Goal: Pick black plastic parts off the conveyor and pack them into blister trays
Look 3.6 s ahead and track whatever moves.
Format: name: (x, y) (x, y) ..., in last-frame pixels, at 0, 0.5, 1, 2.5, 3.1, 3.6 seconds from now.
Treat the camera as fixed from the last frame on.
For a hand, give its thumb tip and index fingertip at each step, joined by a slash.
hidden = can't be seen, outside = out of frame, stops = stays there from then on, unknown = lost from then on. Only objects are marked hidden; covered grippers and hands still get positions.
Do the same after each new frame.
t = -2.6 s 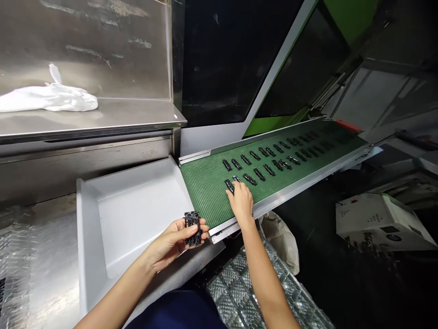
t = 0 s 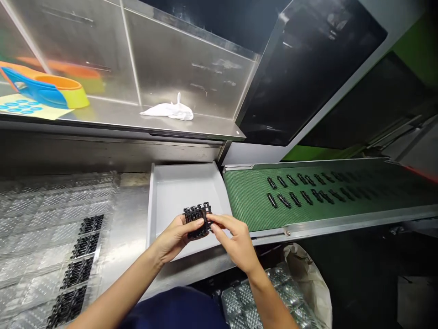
stack of black plastic parts: (196, 222) (177, 245) (203, 228) (111, 252) (36, 270) (17, 276)
left hand: (206, 220)/(208, 216) (183, 245)/(192, 235) (214, 229)/(216, 223) (118, 252)/(136, 236) (42, 267)/(74, 250) (2, 273)/(40, 244)
right hand: (212, 227)/(204, 218) (179, 275)/(188, 223) (246, 204)/(245, 199) (129, 268)/(122, 227) (60, 267)/(88, 228) (21, 266)/(27, 277)

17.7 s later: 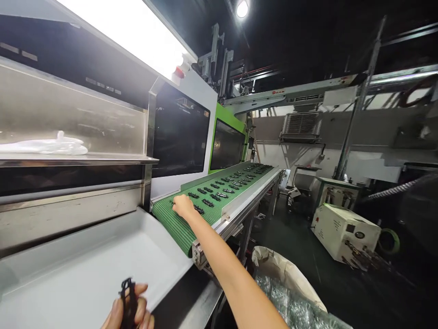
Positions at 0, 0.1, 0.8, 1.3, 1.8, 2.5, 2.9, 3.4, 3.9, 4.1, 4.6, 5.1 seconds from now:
stack of black plastic parts: hidden (135, 294) outside outside outside outside outside outside outside outside outside outside
black plastic part: (172, 202) (166, 205) outside hidden hidden hidden hidden hidden hidden hidden hidden hidden
black plastic part: hidden hidden (180, 219) (180, 219) (164, 253) outside hidden hidden hidden hidden hidden hidden
black plastic part: hidden hidden (177, 206) (177, 206) (177, 206) (177, 206) (177, 206) (177, 206) (167, 201) (141, 259) outside hidden
right hand: (168, 200)/(171, 199) (169, 207)/(169, 203) outside outside unknown

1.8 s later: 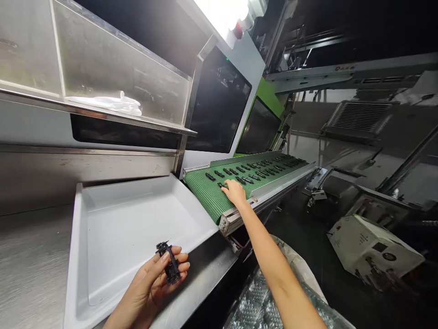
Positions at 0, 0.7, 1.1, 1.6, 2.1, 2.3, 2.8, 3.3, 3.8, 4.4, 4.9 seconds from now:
stack of black plastic parts: (168, 262) (178, 279) (170, 277) (164, 269) (153, 265) (151, 263) (160, 279) (171, 277) (170, 271) (169, 276) (168, 282)
black plastic part: (208, 214) (181, 271) hidden hidden hidden hidden hidden hidden hidden hidden hidden
black plastic part: (210, 176) (210, 176) (210, 176) (210, 176) (201, 172) (183, 214) (176, 280) hidden hidden hidden hidden
black plastic part: (224, 188) (224, 188) (224, 188) (224, 188) (224, 188) (224, 188) (224, 188) (224, 188) (224, 188) (176, 268) hidden
left hand: (172, 250)/(179, 250) (185, 270)/(193, 270) (175, 263)/(187, 262) (172, 258)/(180, 257) (158, 254)/(168, 252) (160, 250)/(167, 244) (169, 275)/(179, 264) (179, 269)/(189, 265) (181, 260)/(186, 256) (182, 268)/(189, 263) (179, 274)/(190, 264)

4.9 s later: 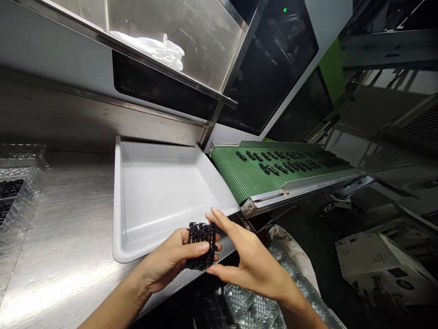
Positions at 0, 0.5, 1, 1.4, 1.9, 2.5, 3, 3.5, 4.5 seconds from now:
stack of black plastic parts: (201, 246) (201, 243) (188, 236) (202, 252) (199, 249) (198, 240) (195, 248) (198, 252) (198, 249)
black plastic part: (242, 156) (242, 156) (230, 152) (219, 248) (228, 246) (213, 235) (219, 267) (221, 253) (218, 254)
left hand: (212, 242)/(222, 236) (216, 240)/(218, 236) (201, 230)/(204, 226) (214, 249)/(222, 244) (217, 246)/(219, 237) (215, 244)/(214, 229) (214, 253)/(217, 240) (218, 256)/(221, 251) (214, 247)/(221, 236)
right hand: (211, 268)/(214, 207) (228, 180)/(225, 174) (233, 152)/(232, 155) (216, 234)/(212, 232) (219, 266)/(229, 220) (217, 234)/(213, 239) (208, 313)/(219, 235) (205, 277)/(222, 219) (185, 313)/(224, 214)

